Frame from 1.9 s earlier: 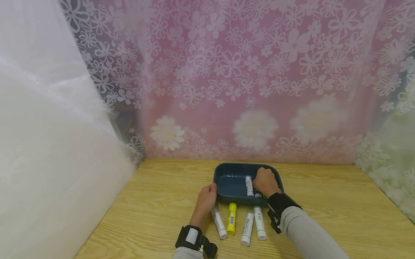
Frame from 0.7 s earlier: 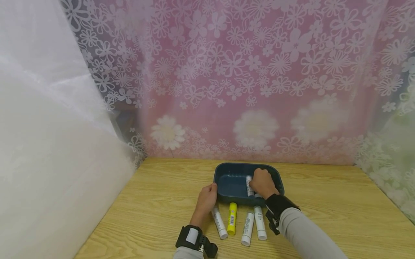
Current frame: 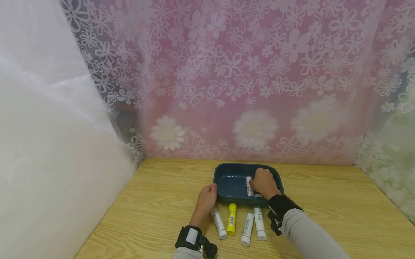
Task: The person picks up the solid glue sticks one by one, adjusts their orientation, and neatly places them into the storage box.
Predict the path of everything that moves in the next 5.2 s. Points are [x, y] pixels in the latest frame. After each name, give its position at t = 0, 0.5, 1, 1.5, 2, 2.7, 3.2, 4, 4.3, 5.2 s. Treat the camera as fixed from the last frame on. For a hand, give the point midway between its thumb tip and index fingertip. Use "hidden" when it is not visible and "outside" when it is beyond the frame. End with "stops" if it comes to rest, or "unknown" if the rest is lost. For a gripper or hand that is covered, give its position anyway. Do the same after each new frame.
right hand: [256, 181] [262, 173] [274, 166] [283, 175] [282, 183] [284, 186] stops

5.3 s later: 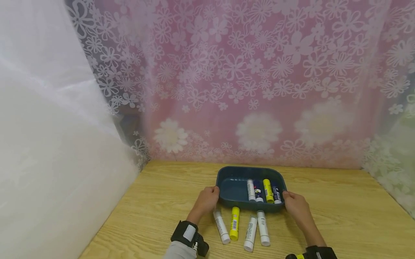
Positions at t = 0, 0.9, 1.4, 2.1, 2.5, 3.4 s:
left hand: [221, 192] [220, 191] [220, 190] [212, 187] [209, 204] [219, 212]

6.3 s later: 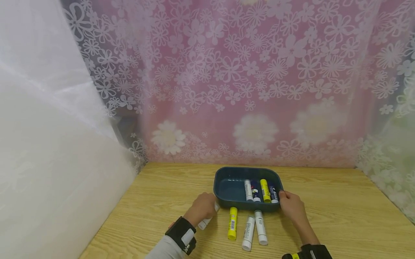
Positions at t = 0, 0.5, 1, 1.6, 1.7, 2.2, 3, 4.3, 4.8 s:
white glue stick: [209, 217] [208, 216] [206, 203] [210, 186] [213, 184] [223, 176] [238, 179] [245, 190] [246, 191]
left hand: [215, 209] [214, 208] [212, 196] [217, 180] [219, 179] [228, 170] [242, 174] [248, 185] [249, 188]

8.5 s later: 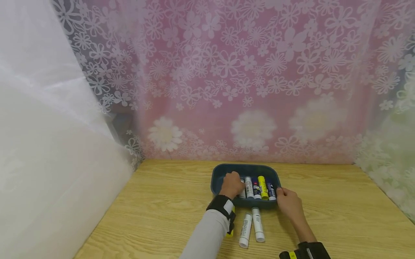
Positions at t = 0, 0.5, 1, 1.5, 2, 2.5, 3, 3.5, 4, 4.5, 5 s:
left hand: [243, 183] [243, 183] [241, 181] [240, 177] [241, 178] [234, 183] [234, 184] [235, 188] [236, 189] [234, 200] [233, 207]

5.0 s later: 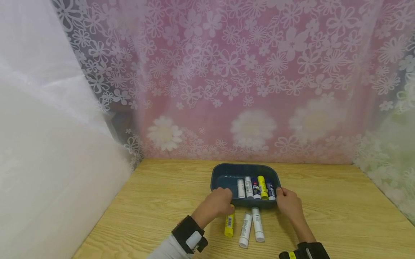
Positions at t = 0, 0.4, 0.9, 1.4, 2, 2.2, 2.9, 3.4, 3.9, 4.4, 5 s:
yellow glue stick: [230, 221] [230, 221] [229, 221] [226, 220] [226, 220] [226, 220] [226, 220] [226, 219] [226, 220] [226, 217] [229, 210]
left hand: [233, 207] [236, 210] [236, 212] [232, 215] [232, 214] [232, 214] [230, 215] [230, 216] [231, 216] [232, 213] [235, 207]

